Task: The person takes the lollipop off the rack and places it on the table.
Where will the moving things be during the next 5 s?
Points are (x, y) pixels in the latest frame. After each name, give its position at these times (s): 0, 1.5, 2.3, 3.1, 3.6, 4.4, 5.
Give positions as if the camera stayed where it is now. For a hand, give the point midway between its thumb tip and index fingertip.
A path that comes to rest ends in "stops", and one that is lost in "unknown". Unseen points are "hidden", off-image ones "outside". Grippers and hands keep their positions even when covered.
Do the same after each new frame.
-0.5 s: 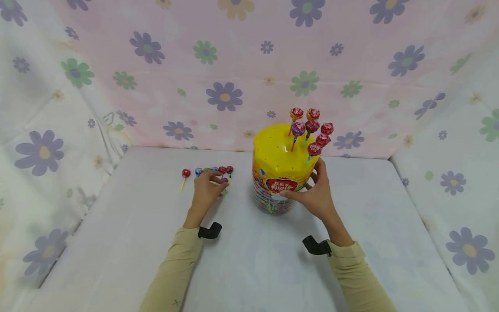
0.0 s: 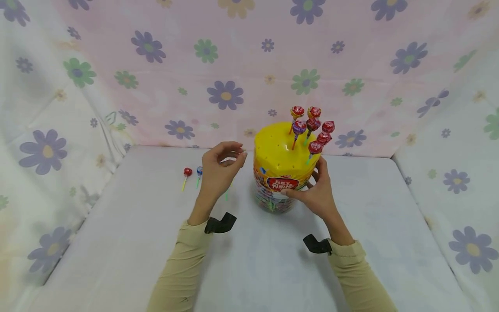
purple lollipop with red stick: (299, 128) (249, 131) (213, 165) (217, 181) stops
left hand: (239, 150) (244, 136) (208, 169) (211, 185) (213, 185) (244, 141) (287, 118)

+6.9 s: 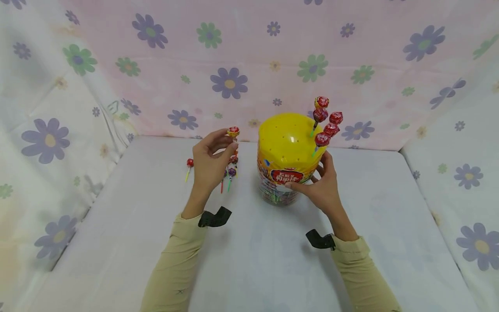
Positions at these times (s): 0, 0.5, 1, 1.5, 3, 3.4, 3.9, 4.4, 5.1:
orange and red lollipop: (233, 133) (216, 161) (213, 173) stops
red lollipop with green stick: (322, 140) (322, 140) (322, 140) (322, 140) (322, 140) (322, 140) (323, 140) (321, 131) (229, 140)
left hand: (229, 138) (209, 164) (208, 176) (210, 176) (281, 157) (306, 149) (316, 146) (314, 133) (226, 143)

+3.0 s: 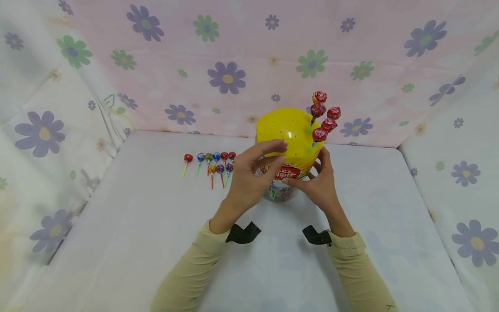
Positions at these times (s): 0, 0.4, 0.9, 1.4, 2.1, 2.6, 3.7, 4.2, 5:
red lollipop with green stick: (319, 135) (319, 135) (321, 136) (319, 127) (226, 136) (201, 156) (203, 170) stops
left hand: (278, 153) (303, 145) (313, 142) (312, 129) (223, 138) (197, 158) (197, 173) (196, 172) (240, 145)

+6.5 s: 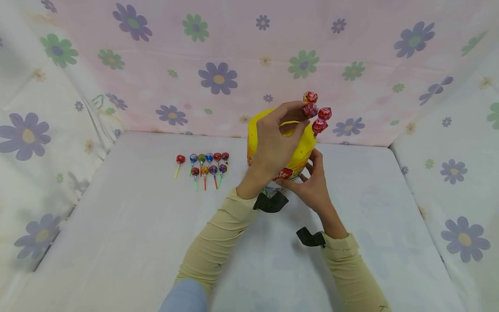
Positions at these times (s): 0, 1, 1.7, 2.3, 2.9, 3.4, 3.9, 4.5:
dark red lollipop: (310, 111) (226, 134) (186, 166) (185, 173) stops
left hand: (304, 113) (221, 138) (181, 168) (178, 175) (177, 173) (208, 154) (264, 117) (298, 105)

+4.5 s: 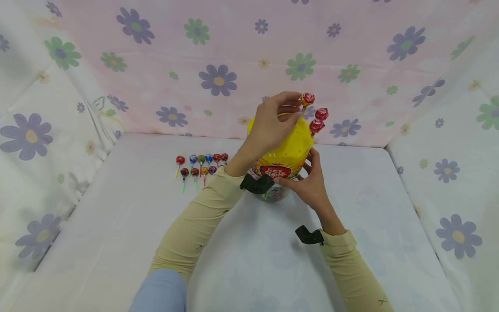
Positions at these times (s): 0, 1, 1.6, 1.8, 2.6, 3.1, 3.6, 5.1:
yellow and red lollipop: (307, 100) (307, 92) (249, 92) (223, 104) (173, 161) (172, 170) stops
left hand: (296, 106) (302, 96) (244, 97) (218, 108) (167, 161) (164, 172) (167, 175) (284, 140)

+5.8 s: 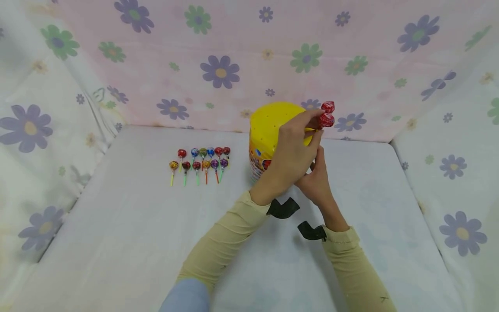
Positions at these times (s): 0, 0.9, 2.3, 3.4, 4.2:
red lollipop with lime stick: (326, 121) (272, 108) (234, 164) stops
left hand: (319, 123) (267, 111) (229, 164) (236, 130) (322, 110)

